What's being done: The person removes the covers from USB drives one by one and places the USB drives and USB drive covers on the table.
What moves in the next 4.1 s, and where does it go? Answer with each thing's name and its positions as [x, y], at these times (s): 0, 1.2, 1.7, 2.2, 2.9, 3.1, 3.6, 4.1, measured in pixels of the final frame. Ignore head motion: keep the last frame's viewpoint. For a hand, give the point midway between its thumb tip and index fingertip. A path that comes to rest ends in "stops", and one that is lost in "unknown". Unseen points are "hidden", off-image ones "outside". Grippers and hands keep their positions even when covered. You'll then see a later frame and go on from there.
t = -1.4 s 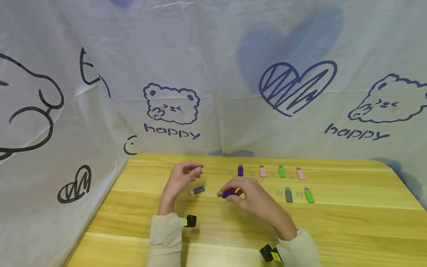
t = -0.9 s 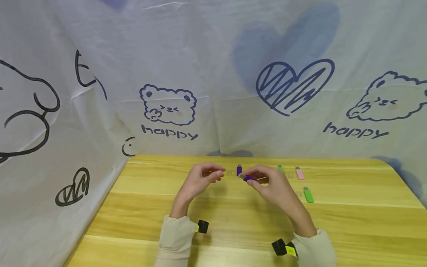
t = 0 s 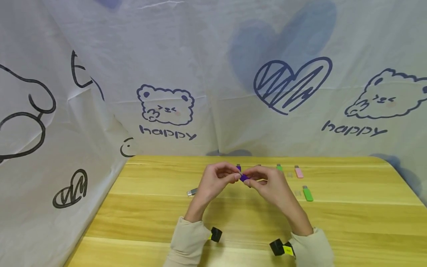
purple USB drive: [244, 178] [245, 178] [262, 172] [268, 180] [264, 192] stops
clear USB cap: [238, 174] [239, 174] [217, 167] [229, 173] [234, 180] [237, 182] [247, 187] [255, 191]
left hand: [237, 172] [236, 171] [215, 164] [227, 172] [232, 177] [234, 179] [244, 184] [252, 186]
right hand: [241, 176] [241, 177] [258, 170] [263, 174] [260, 186] [261, 187] [267, 179] [286, 174]

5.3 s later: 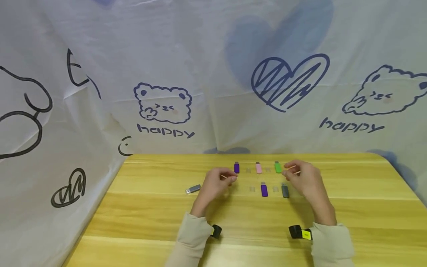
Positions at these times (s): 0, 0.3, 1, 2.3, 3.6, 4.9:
gray USB drive: [194, 188] [194, 188] [194, 188] [194, 190] [221, 172] [222, 173]
clear USB cap: [188, 191] [188, 191] [188, 191] [190, 192] [217, 169] [217, 170]
left hand: [233, 174] [214, 163] [180, 158] [174, 165] [206, 163] [217, 166]
right hand: [278, 169] [268, 166] [210, 179] [193, 189] [219, 171] [219, 170]

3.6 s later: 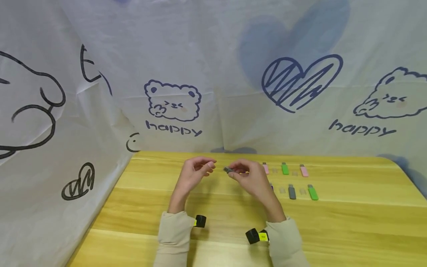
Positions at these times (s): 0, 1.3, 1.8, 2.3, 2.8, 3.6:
gray USB drive: [229, 171] [229, 172] [241, 171] [250, 176] [245, 188] [245, 191]
clear USB cap: [224, 168] [224, 169] [212, 162] [211, 165] [214, 169] [222, 176]
left hand: [213, 162] [224, 165] [212, 161] [210, 163] [213, 167] [220, 174]
right hand: [226, 170] [226, 169] [238, 168] [247, 171] [242, 181] [244, 184]

